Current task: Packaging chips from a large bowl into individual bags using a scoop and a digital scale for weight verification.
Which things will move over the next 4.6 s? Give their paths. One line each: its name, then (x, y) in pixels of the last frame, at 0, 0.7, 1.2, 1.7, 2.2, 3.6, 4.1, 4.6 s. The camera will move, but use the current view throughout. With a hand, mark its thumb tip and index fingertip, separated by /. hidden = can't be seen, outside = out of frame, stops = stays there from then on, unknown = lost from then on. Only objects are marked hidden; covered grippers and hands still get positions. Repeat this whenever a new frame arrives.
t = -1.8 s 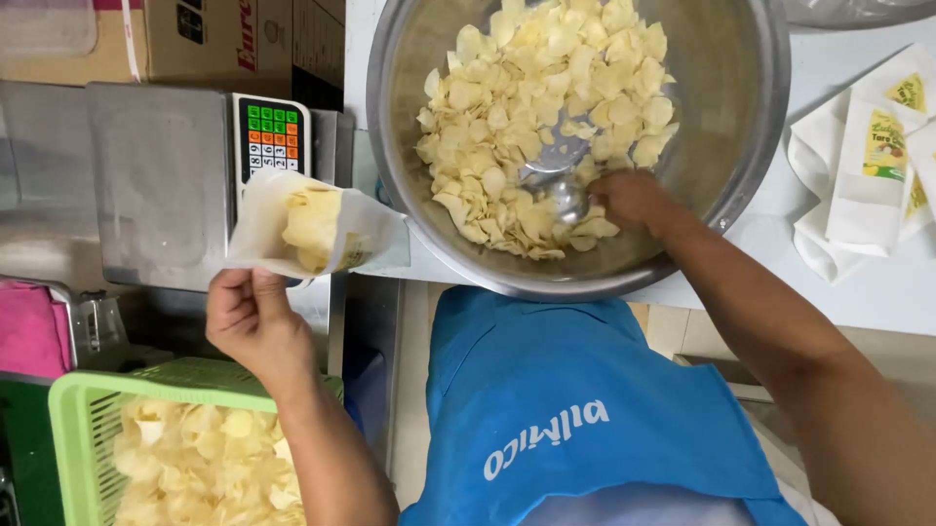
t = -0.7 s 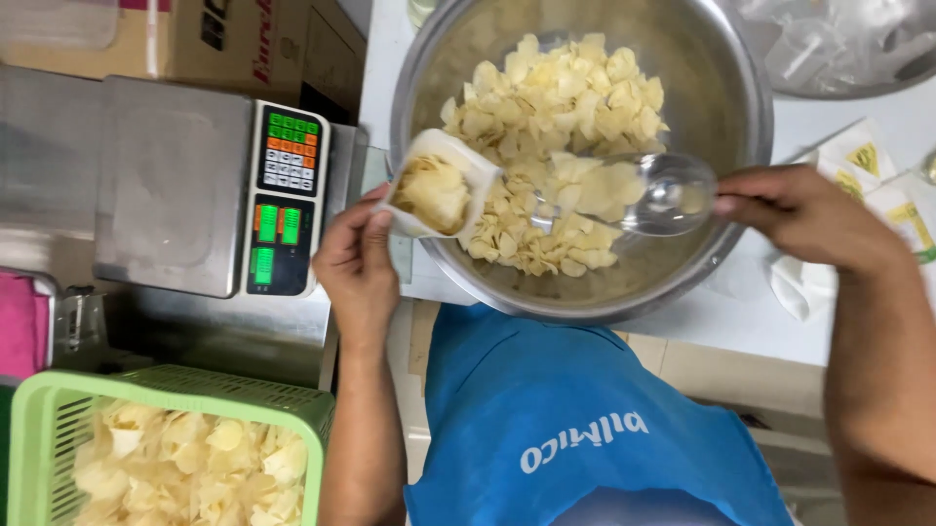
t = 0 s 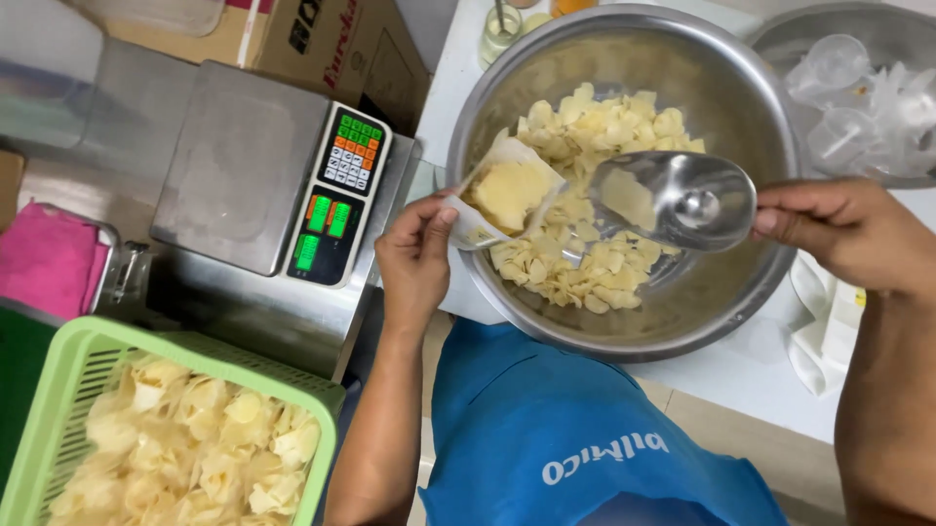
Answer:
metal scoop: (680, 200) (704, 232) (711, 225) (698, 232) (688, 245) hidden hidden (592, 242)
white chip pouch with yellow label: (505, 193) (224, 132) (164, 137) (163, 139) (166, 134) outside outside outside
left hand: (449, 211)/(454, 205) (174, 172)/(168, 174) (131, 180)/(91, 172) (117, 179)/(48, 174) (112, 161)/(125, 165) outside outside outside
right hand: (761, 226)/(739, 206) (751, 272)/(743, 265) (750, 271)/(745, 264) (736, 278)/(734, 271) (728, 279)/(728, 264) unknown

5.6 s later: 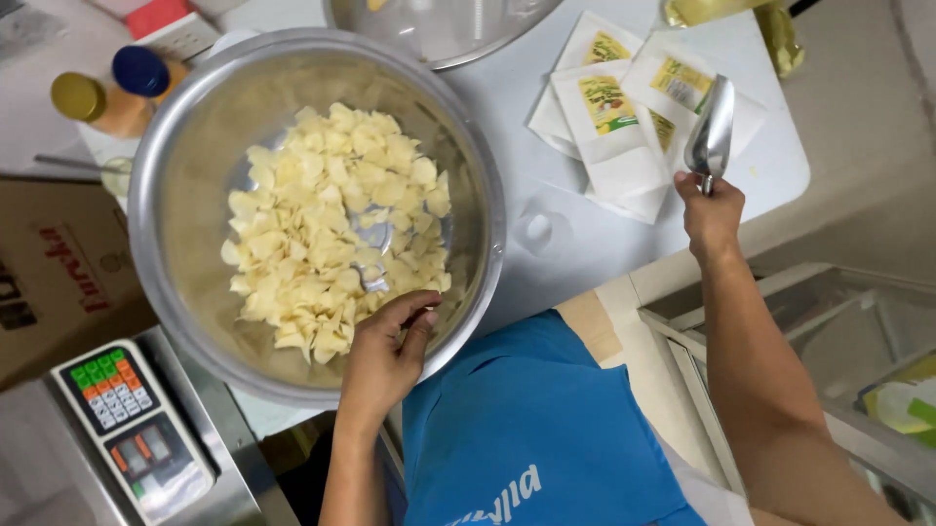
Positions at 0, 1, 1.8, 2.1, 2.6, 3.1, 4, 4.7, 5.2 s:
metal scoop: (711, 131) (650, 114) (445, 212) (546, 152) (539, 178) (529, 215) (338, 305) (287, 343) (323, 279)
white chip pouch with yellow label: (608, 129) (608, 129) (380, 256) (290, 346) (353, 437) (427, 410) (399, 409) (382, 432) (354, 432)
clear plastic funnel tube: (544, 226) (544, 226) (544, 226) (544, 226) (538, 273) (529, 346) (388, 394) (353, 412) (345, 405)
left hand: (430, 313)/(442, 296) (418, 322)/(425, 307) (249, 284)/(242, 276) (168, 368)/(152, 363) (233, 446)/(239, 431) (296, 450)/(314, 440) (309, 415)/(322, 401) (292, 429)/(303, 417) (260, 455)/(265, 439)
right hand: (680, 176)/(684, 183) (626, 160)/(627, 167) (461, 294)/(464, 292) (551, 218)/(567, 215) (628, 165)/(633, 161) (539, 247)/(532, 276) (390, 338)/(427, 350) (316, 381)/(365, 392) (382, 320)/(382, 298)

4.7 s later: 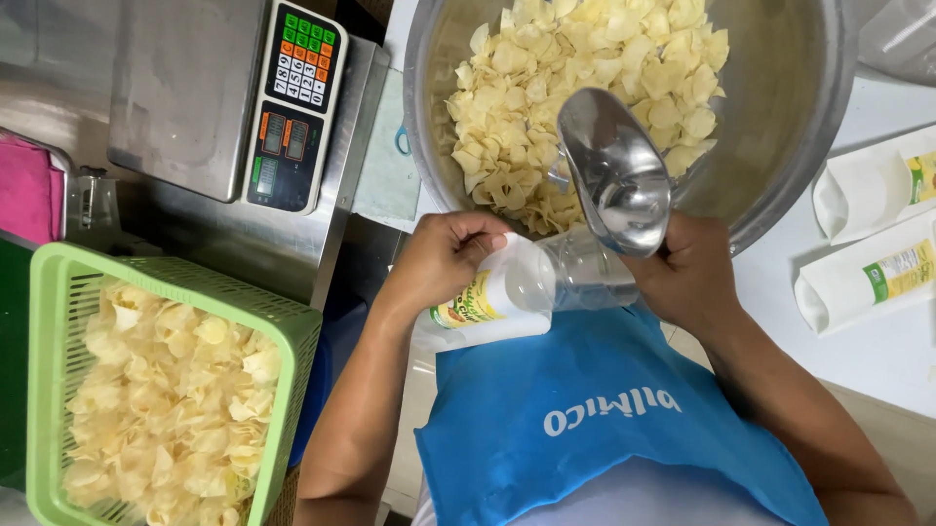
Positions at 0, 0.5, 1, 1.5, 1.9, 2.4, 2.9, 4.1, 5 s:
metal scoop: (616, 171) (616, 138) (618, 127) (544, 205) (638, 160) (765, 63) (820, 10) (623, 152) (582, 226)
white chip pouch with yellow label: (486, 295) (473, 278) (368, 231) (389, 162) (456, 115) (591, 128) (560, 126) (473, 114) (477, 121)
clear plastic funnel tube: (573, 272) (530, 255) (341, 172) (312, 74) outside (631, 87) (590, 48) (415, 3) (443, 15)
left hand: (500, 238)/(514, 236) (458, 234)/(467, 225) (300, 224)/(292, 214) (298, 167)/(291, 155) (378, 107)/(374, 87) (542, 125)/(548, 103) (505, 117)/(506, 92) (389, 100)/(390, 91) (405, 93)/(404, 81)
right hand: (612, 225)/(634, 270) (635, 219)/(639, 200) (647, 158)/(648, 150) (578, 215)/(573, 218) (713, 182)/(695, 171) (912, 54)/(895, 41) outside (675, 166)/(670, 155) (624, 221)/(616, 219)

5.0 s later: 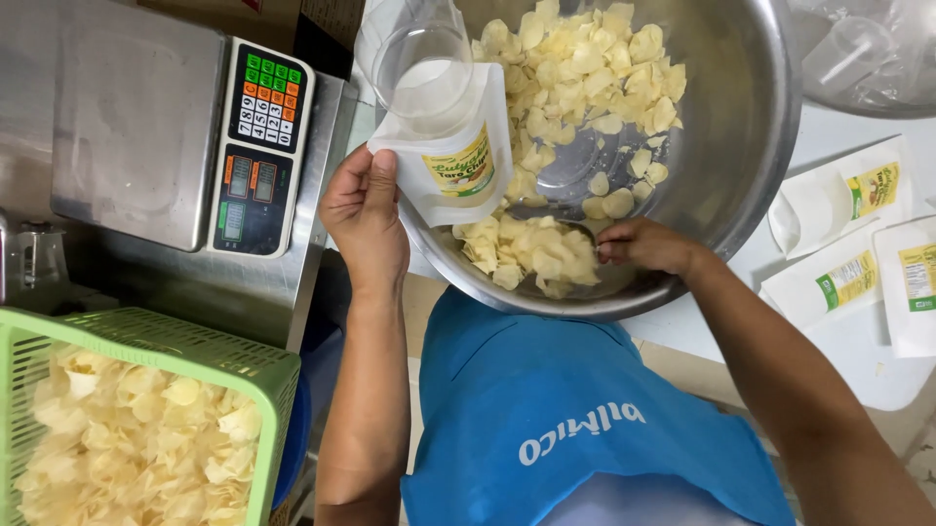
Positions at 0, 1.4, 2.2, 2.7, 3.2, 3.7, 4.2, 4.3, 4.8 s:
metal scoop: (560, 251) (783, 80) (636, 158) (529, 235) (655, 174) (569, 41) (388, 104) (361, 85) (377, 55)
white chip pouch with yellow label: (450, 150) (545, 169) (431, 172) (398, 187) (424, 169) (451, 183) (416, 209) (402, 211) (410, 199)
clear plastic funnel tube: (420, 66) (599, 118) (431, 157) (373, 167) (430, 136) (473, 146) (442, 192) (440, 196) (432, 180)
left hand: (386, 147)/(384, 133) (511, 168)/(514, 147) (366, 172)/(365, 161) (327, 209)/(317, 197) (359, 196)/(355, 176) (400, 199)/(397, 175) (365, 227)/(364, 204) (351, 233)/(349, 212) (342, 230)/(346, 210)
right hand: (601, 247)/(593, 244) outside/(919, 52) (676, 183)/(671, 175) (572, 240)/(565, 235) (735, 188)/(718, 173) (737, 46)/(716, 29) (475, 170)/(518, 187) (461, 159)/(515, 187) (462, 148)/(497, 170)

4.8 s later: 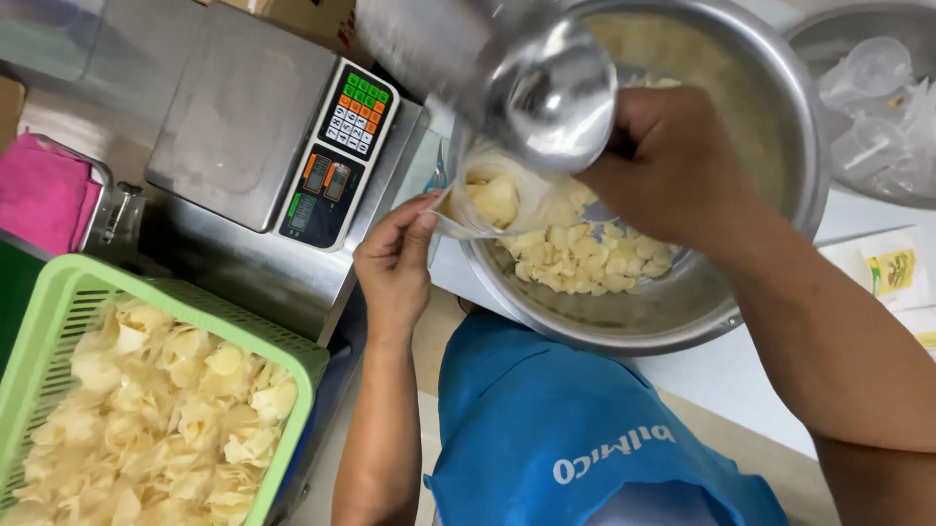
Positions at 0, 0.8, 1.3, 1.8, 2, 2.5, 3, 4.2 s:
metal scoop: (505, 73) (590, 193) (583, 185) (729, 107) (695, 66) (498, 82) (677, 16) (764, 96)
white chip pouch with yellow label: (490, 202) (452, 208) (462, 198) (514, 194) (509, 196) (496, 208) (493, 211) (242, 114)
clear plastic funnel tube: (519, 183) (452, 185) (480, 163) (563, 156) (564, 147) (519, 197) (538, 125) (625, 174)
left hand: (427, 219)/(433, 203) (394, 219)/(392, 206) (407, 206)/(408, 196) (469, 200)/(474, 182) (467, 205)/(472, 187) (451, 216)/(460, 198) (431, 222)/(436, 206) (166, 151)/(173, 151)
right hand: (556, 156)/(583, 177) (607, 205)/(609, 205) (631, 201)/(625, 196) (869, 112)/(837, 78) (824, 86)/(813, 39) (576, 154)/(620, 172) (620, 106)/(617, 121) (699, 169)/(704, 188)

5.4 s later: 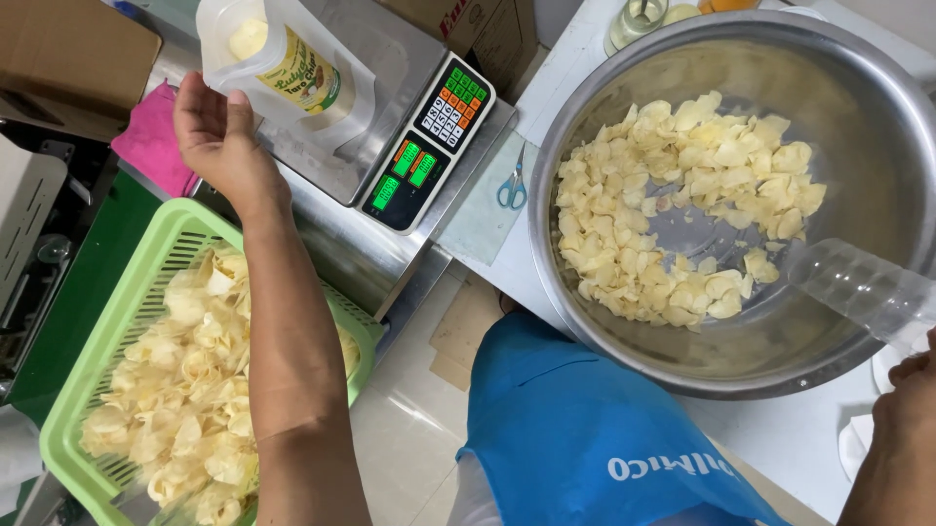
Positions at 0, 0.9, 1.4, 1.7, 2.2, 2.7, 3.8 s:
metal scoop: hidden outside (791, 262) (690, 260) (681, 295) (847, 258) (844, 280)
white chip pouch with yellow label: (290, 73) (349, 99) (389, 116) (429, 200) (482, 186) (654, 207) (299, 46)
clear plastic funnel tube: (866, 289) (817, 416) stops
right hand: (926, 347)/(930, 334) (881, 419)/(864, 439) (829, 311)/(821, 309) (734, 297)/(723, 296) (724, 317)/(710, 312) outside (889, 334)/(883, 326)

